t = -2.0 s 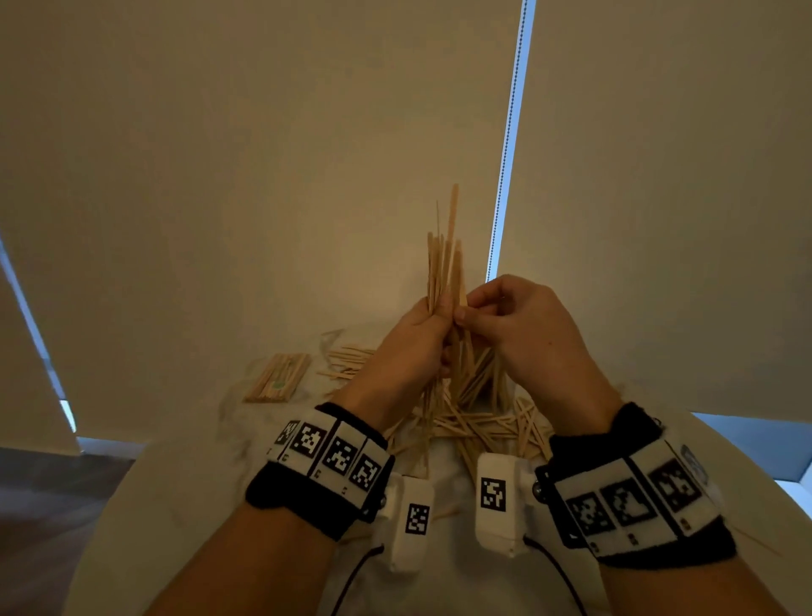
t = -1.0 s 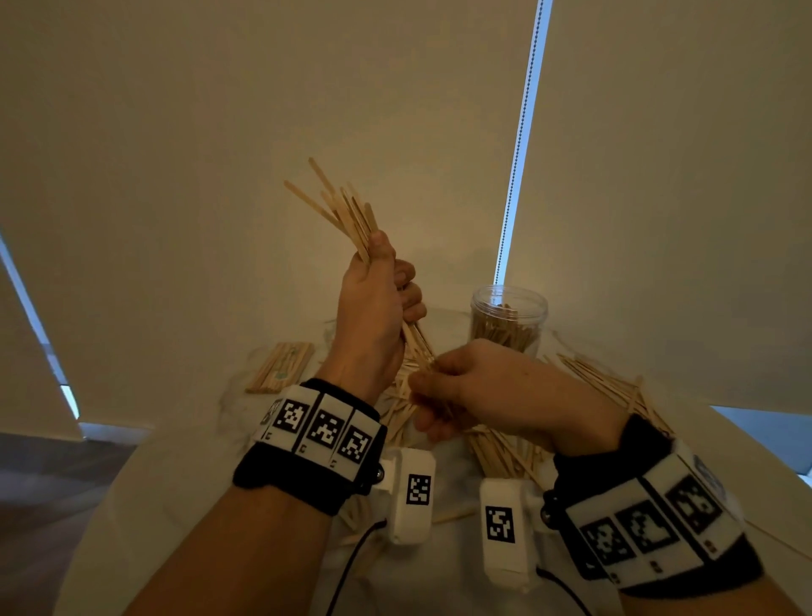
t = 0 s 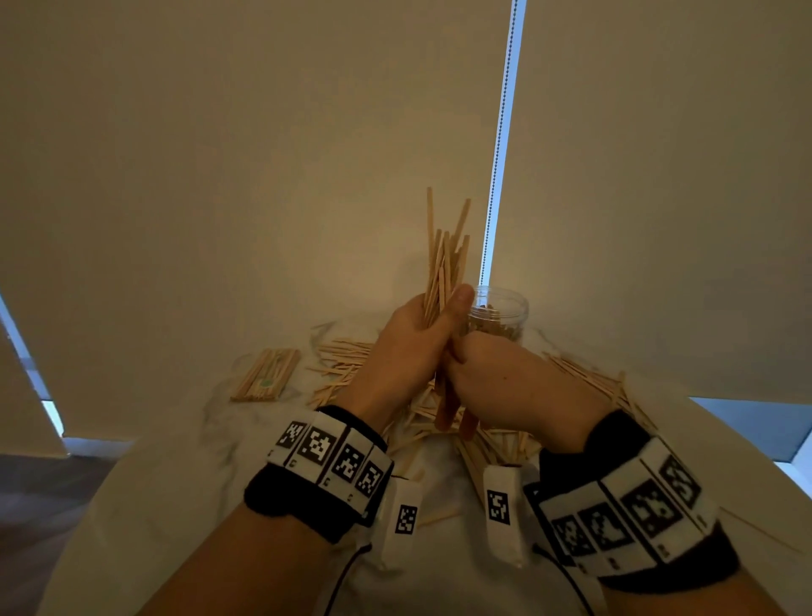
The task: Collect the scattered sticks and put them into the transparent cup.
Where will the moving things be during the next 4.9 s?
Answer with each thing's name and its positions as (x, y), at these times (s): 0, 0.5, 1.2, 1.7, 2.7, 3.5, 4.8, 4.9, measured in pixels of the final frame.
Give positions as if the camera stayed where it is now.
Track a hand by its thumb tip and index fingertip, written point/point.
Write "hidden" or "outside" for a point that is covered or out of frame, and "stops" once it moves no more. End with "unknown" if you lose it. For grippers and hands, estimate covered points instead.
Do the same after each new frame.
bundle of wooden sticks: (443, 292) (502, 327) (466, 362) (446, 376) (424, 311) (432, 308) (499, 312) (496, 318)
left hand: (468, 286)/(456, 330) (517, 345)/(508, 375) (493, 382)/(460, 400) (464, 404)/(467, 307) (379, 248)/(426, 284) (403, 233)/(432, 304) (510, 347)/(457, 288) (511, 341)/(462, 294)
right hand: (443, 360)/(437, 385) (531, 248)/(569, 216) (487, 304)/(490, 344) (445, 346)/(462, 386) (475, 287)/(490, 344) (457, 269)/(480, 328) (490, 281)/(511, 284) (481, 289)/(506, 285)

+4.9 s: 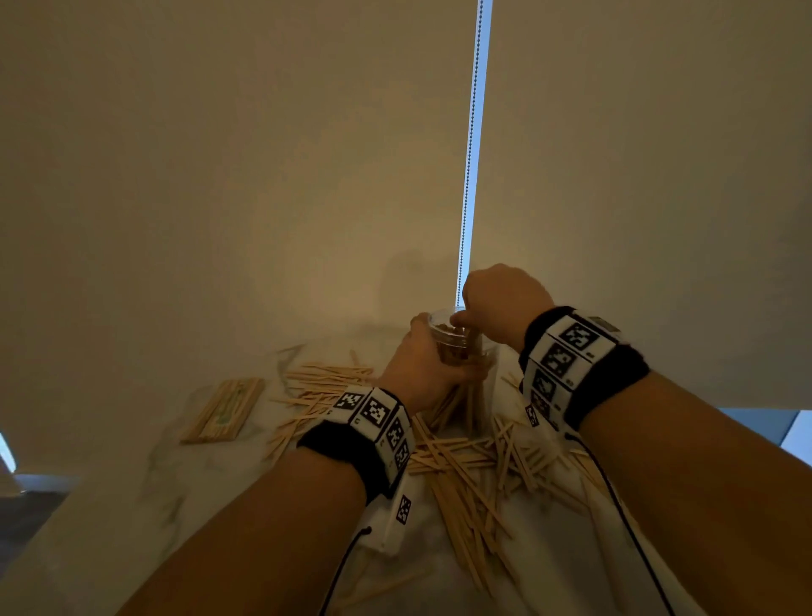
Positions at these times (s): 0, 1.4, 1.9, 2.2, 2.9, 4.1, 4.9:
bundle of wooden sticks: hidden hidden (462, 523) hidden hidden (456, 547) (378, 376)
left hand: (485, 369)/(434, 317) (469, 382)/(431, 318) (367, 480)/(304, 482) (349, 543)/(287, 530) (361, 592)/(340, 555) (398, 455)/(353, 547) (381, 331)/(397, 353)
right hand: (452, 312)/(479, 307) (432, 308)/(450, 328) (440, 445)/(476, 448) (421, 519)/(473, 498) (451, 572)/(468, 526) (456, 570)/(468, 612) (395, 403)/(422, 421)

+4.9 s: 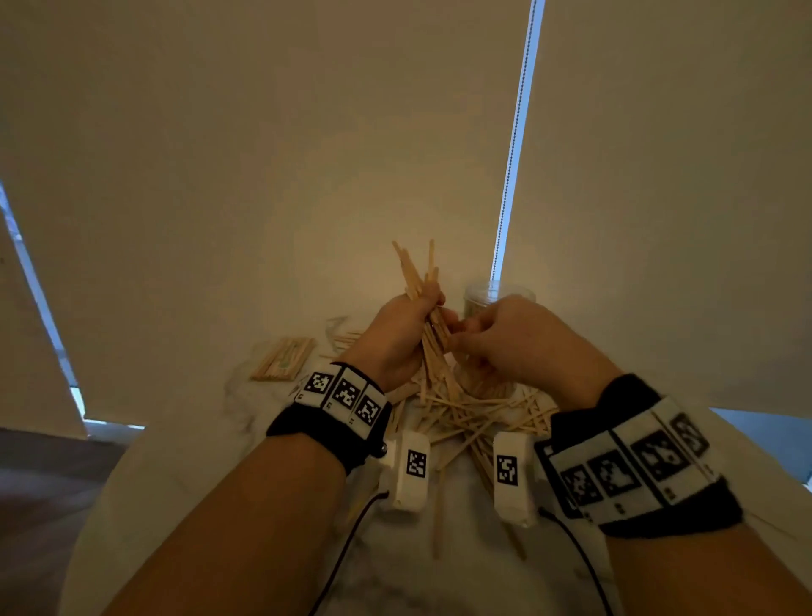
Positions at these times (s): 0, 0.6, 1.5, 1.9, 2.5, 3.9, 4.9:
bundle of wooden sticks: (429, 320) (425, 283) (488, 341) (482, 328) (466, 333) (476, 303) (504, 300)
left hand: (432, 285)/(445, 304) (433, 251)/(436, 275) (500, 369)/(492, 364) (512, 367)/(491, 311) (507, 373)/(499, 279) (463, 262)/(454, 318) (515, 327)/(472, 283)
right hand: (445, 337)/(466, 355) (433, 369)/(443, 378) (489, 265)/(485, 309) (487, 298)/(488, 316) (476, 308)/(493, 338) (504, 253)/(521, 311) (493, 292)/(515, 270)

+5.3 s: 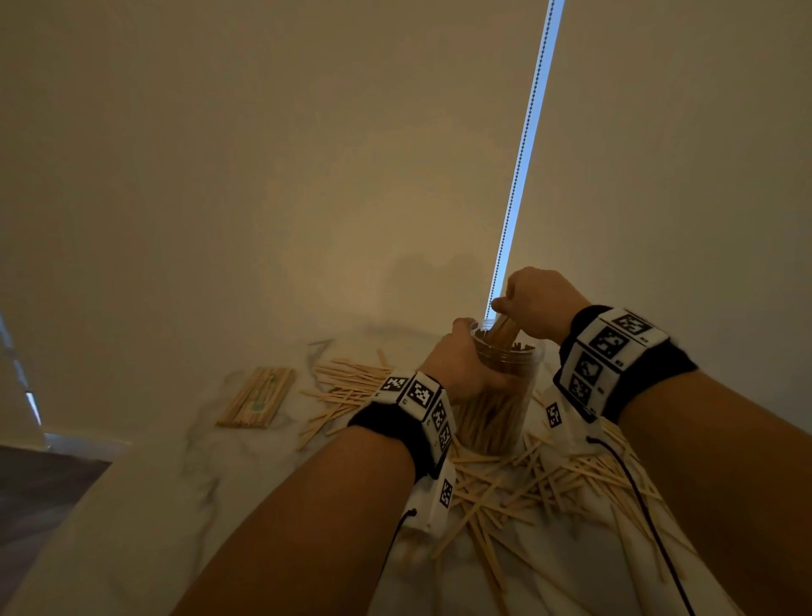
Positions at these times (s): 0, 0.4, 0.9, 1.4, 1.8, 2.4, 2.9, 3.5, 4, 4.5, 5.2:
bundle of wooden sticks: (502, 333) (501, 355) hidden hidden hidden hidden hidden hidden hidden hidden hidden
bundle of wooden sticks: hidden hidden hidden hidden hidden hidden hidden hidden (385, 463) (392, 415) (481, 513)
small bunch of wooden sticks: hidden hidden hidden hidden hidden hidden hidden hidden (487, 591) (438, 525) (601, 492)
left hand: (522, 382)/(474, 324) (514, 387)/(472, 324) (510, 391)/(473, 327) (506, 394)/(474, 328) (498, 410)/(449, 345) (398, 577)/(321, 553) (385, 562)/(352, 563) (378, 539)/(369, 532) (396, 462)/(358, 541) (396, 400)/(409, 457) (510, 523)/(457, 581)
right hand: (494, 301)/(515, 309) (497, 339)/(500, 340) (500, 337)/(492, 340) (486, 330)/(479, 330) (490, 316)/(509, 337) (453, 596)/(527, 577) (495, 579)/(529, 604) (505, 602)/(517, 595) (507, 608)/outside (426, 532)/(431, 543) (560, 510)/(568, 538)

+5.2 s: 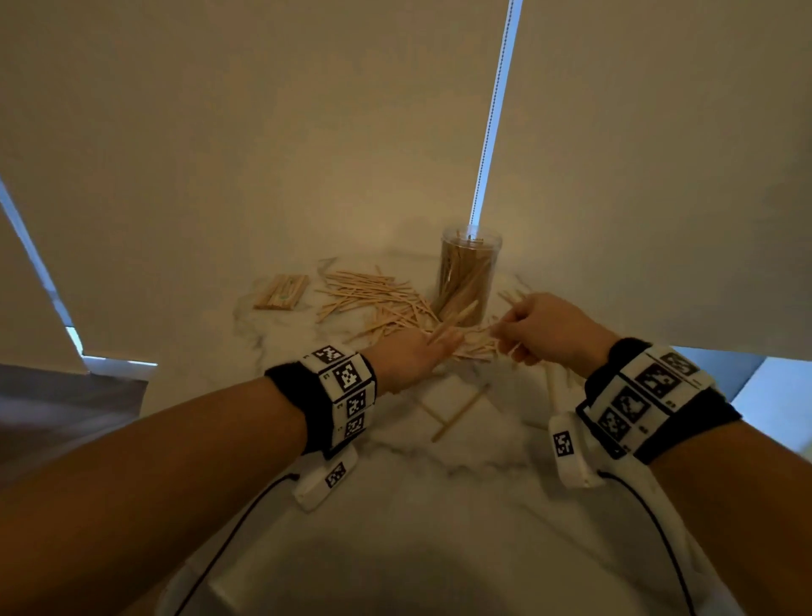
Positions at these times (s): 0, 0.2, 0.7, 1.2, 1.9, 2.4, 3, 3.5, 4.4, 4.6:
bundle of wooden sticks: (444, 329) (460, 366) (475, 380) (437, 369) (415, 367) (397, 334) (455, 324) (464, 318) (478, 355) (471, 341)
small bunch of wooden sticks: (520, 311) (561, 353) (610, 383) (541, 417) (491, 420) (492, 359) hidden hidden hidden hidden
left hand: (461, 330)/(429, 372) (470, 393)/(434, 393) (475, 397)/(454, 388) (416, 390)/(411, 390) (410, 376)/(388, 388) (401, 333)/(395, 349) (456, 323)/(464, 352) (496, 375)/(461, 372) (466, 390)/(451, 384) (465, 370)/(443, 377)
right hand: (494, 325)/(498, 342) (563, 358)/(581, 374) (599, 401)/(636, 408) (538, 435)/(585, 447) (507, 420)/(523, 431) (494, 358)/(496, 361) (455, 357)/(455, 360) (643, 456)/(683, 475) (563, 433)/(594, 441) (550, 391)/(573, 406)

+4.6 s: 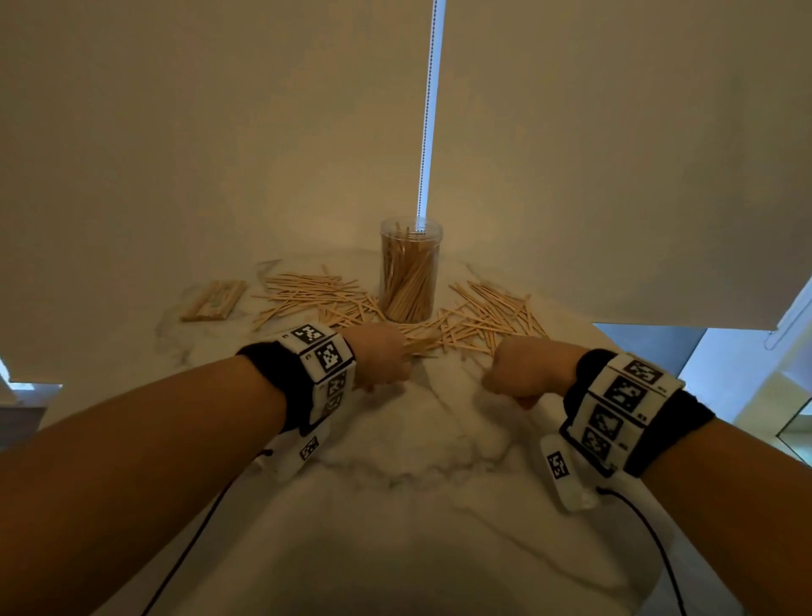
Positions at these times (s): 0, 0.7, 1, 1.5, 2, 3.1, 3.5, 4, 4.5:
bundle of wooden sticks: (412, 338) (319, 288) (331, 305) (318, 332) (286, 289) (315, 219) (392, 219) (411, 244) (306, 200)
small bunch of wooden sticks: hidden hidden (469, 298) (436, 378) (428, 313) (385, 283) hidden hidden hidden
loose pile of wooden sticks: (495, 315) (495, 315) (485, 325) (415, 389) (388, 372) stops
left hand: (407, 369)/(386, 378) (333, 298)/(299, 314) (341, 332)/(311, 327) (322, 369)/(292, 360) (301, 309)/(302, 320) (324, 213)/(333, 223) (399, 228)/(406, 240) (435, 247)/(416, 275) (305, 150)/(319, 185)
right hand: (494, 383)/(515, 398) (505, 287)/(521, 298) (456, 312)/(493, 317) (428, 362)/(450, 373) (423, 309)/(420, 316) (372, 249)/(374, 240) (410, 199)/(419, 187) (422, 173)/(407, 206) (343, 263)/(356, 241)

